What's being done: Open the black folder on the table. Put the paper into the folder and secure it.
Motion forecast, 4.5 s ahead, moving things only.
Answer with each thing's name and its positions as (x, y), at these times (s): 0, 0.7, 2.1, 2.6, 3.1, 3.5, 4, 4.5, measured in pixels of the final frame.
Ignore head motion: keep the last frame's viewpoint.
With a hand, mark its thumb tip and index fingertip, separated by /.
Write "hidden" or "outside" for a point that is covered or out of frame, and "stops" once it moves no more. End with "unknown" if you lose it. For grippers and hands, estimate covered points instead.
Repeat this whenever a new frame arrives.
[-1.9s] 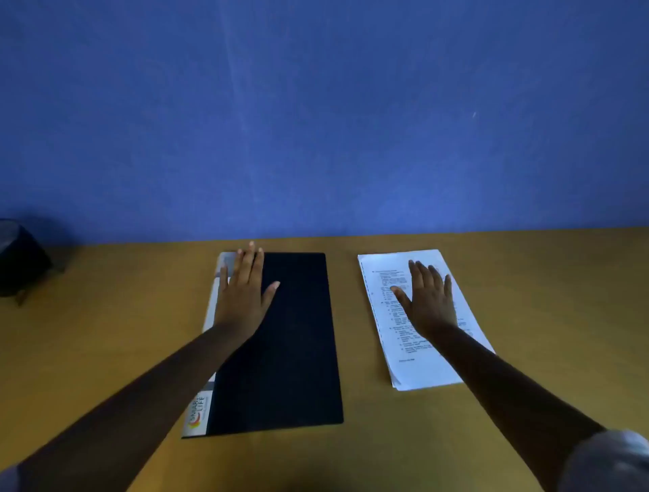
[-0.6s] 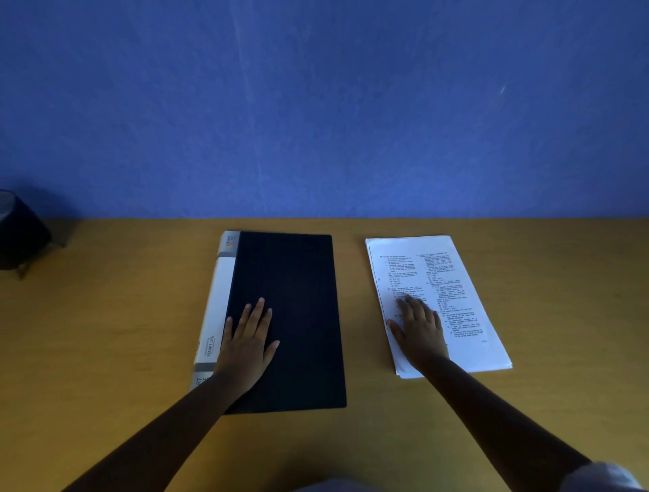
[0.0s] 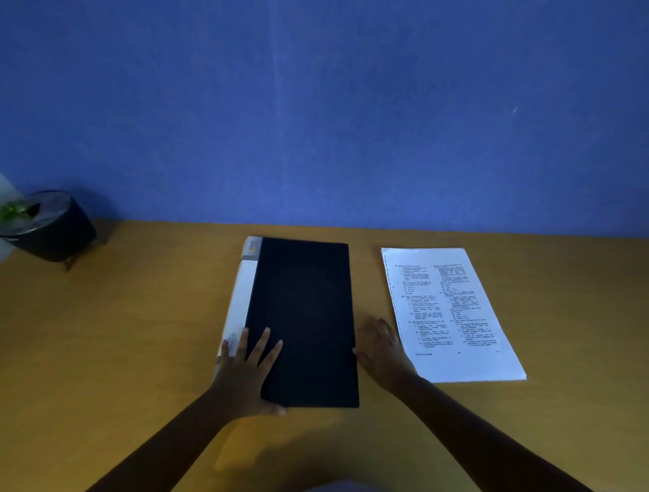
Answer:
black folder with white spine label: (294, 319) (294, 313) (292, 297) (255, 304) (235, 313) (254, 314) stops
left hand: (291, 405)/(277, 342) (286, 402)/(278, 332) (273, 365)/(274, 331) (202, 363)/(205, 361) (164, 382)/(168, 376) (210, 380)/(230, 407) (275, 339)/(264, 339) (276, 351)/(254, 336)
right hand: (357, 346)/(361, 324) (354, 340)/(357, 327) (367, 335)/(364, 324) (327, 358)/(323, 340) (335, 374)/(341, 345) (345, 381)/(353, 364) (351, 378)/(356, 383) (341, 350)/(346, 322)

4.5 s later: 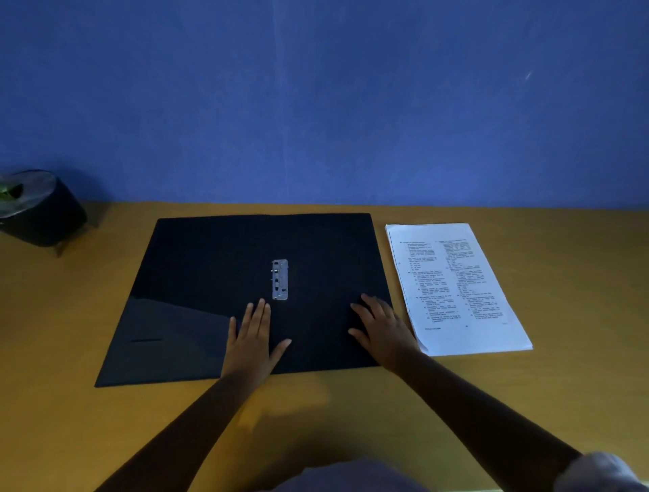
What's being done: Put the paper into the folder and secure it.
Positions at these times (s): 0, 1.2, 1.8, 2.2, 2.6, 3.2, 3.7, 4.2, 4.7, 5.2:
left hand: (286, 330)/(261, 316) (290, 330)/(266, 324) (294, 332)/(267, 322) (279, 345)/(266, 302) (262, 328)/(263, 280) (276, 273)/(268, 240) (267, 270)/(270, 247) (269, 268)/(266, 239) (307, 266)/(307, 244) (393, 301)/(386, 294)
right hand: (351, 327)/(354, 300) (339, 319)/(341, 292) (340, 318)/(341, 292) (340, 318)/(341, 292) (341, 319)/(340, 291) (340, 317)/(341, 291) (340, 318)/(341, 292) (341, 318)/(341, 293) (349, 307)/(350, 281) (462, 285)/(477, 273)

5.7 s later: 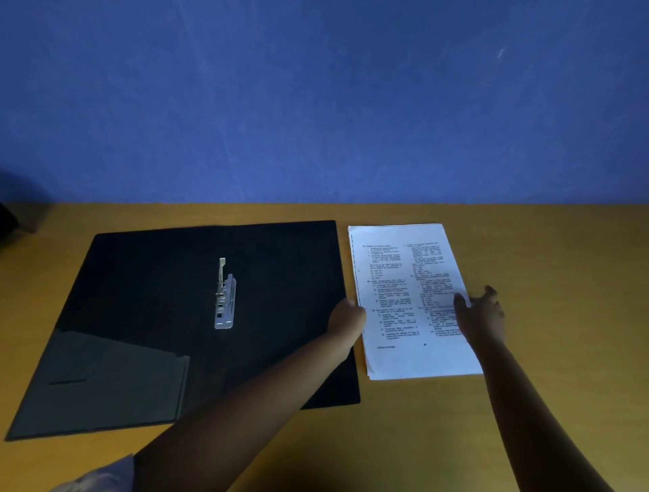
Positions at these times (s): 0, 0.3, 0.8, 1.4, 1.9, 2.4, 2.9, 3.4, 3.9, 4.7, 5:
stack of printed white paper: (414, 297) (415, 296) (417, 296) (418, 291) (413, 293) (395, 264) (331, 240) (327, 245) (326, 241) (306, 304) (295, 302)
left hand: (362, 310)/(365, 315) (365, 304)/(376, 303) (370, 294)/(380, 297) (376, 285)/(379, 289) (380, 279)/(365, 279) (343, 271)/(346, 262) (273, 266)/(263, 248) (262, 256)/(253, 253) (258, 272)/(257, 267) (196, 314)/(195, 284) (202, 322)/(201, 292)
right hand: (455, 296)/(487, 291) (458, 292)/(496, 286) (463, 287)/(496, 281) (462, 289)/(491, 281) (468, 301)/(479, 281) (456, 290)/(445, 269) (388, 290)/(379, 262) (379, 292)/(379, 272) (376, 287)/(371, 276) (366, 328)/(354, 312) (353, 335)/(342, 317)

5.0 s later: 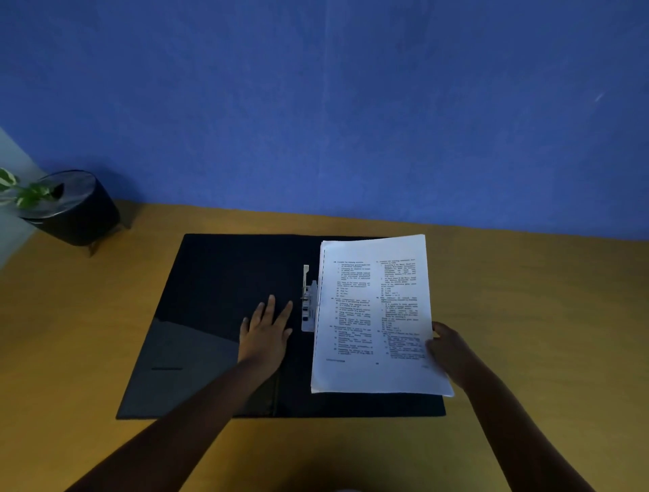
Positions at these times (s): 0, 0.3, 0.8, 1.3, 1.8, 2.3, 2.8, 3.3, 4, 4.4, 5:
stack of printed white paper: (375, 312) (367, 313) stops
left hand: (289, 324)/(287, 296) (288, 325)/(287, 297) (284, 329)/(285, 307) (283, 332)/(284, 315) stops
right hand: (435, 349)/(418, 331) (426, 341)/(409, 325) (412, 323)/(416, 317) (422, 319)/(418, 313) (367, 386)/(371, 325) (363, 400)/(362, 339) (354, 301)/(360, 262) (365, 253)/(350, 234) (377, 269)/(379, 241) (403, 291)/(417, 272) (376, 281)/(379, 249)

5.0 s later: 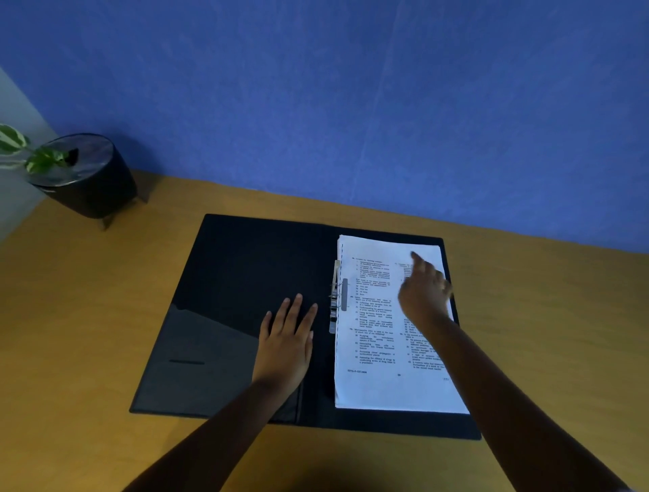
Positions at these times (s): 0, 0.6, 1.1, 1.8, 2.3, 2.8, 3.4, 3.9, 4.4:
right hand: (413, 285)/(418, 251) (355, 273)/(340, 255) (341, 306)/(330, 300) (325, 315)/(329, 311) (326, 319)/(326, 304) (329, 337)/(330, 328) (325, 338)/(326, 308) (330, 328)/(333, 298) (418, 343)/(429, 322)

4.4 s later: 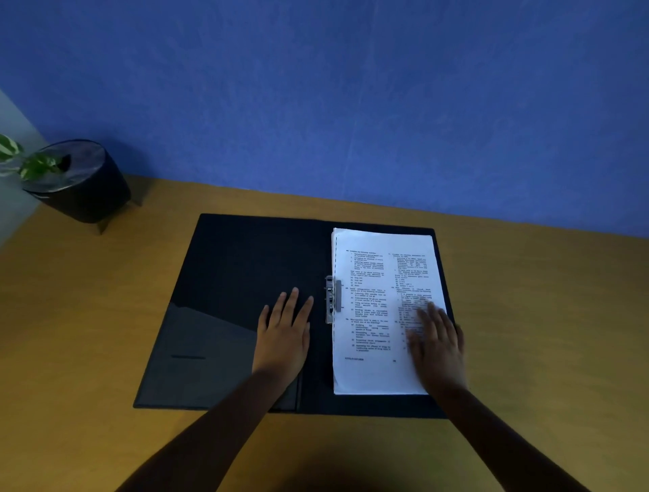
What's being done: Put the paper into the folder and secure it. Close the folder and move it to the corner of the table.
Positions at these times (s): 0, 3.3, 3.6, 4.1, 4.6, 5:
black folder with white spine label: (312, 309) (327, 309) (379, 313) (402, 324) (395, 318) (342, 308)
left hand: (304, 325)/(305, 305) (295, 306)/(304, 302) (327, 322)/(328, 323) (336, 342)/(336, 346) (332, 330)/(322, 323) (266, 313)/(269, 306)
right hand: (411, 329)/(422, 310) (467, 344)/(465, 337) (472, 343)/(465, 344) (480, 342)/(472, 340) (465, 342)/(458, 338) (402, 347)/(405, 318)

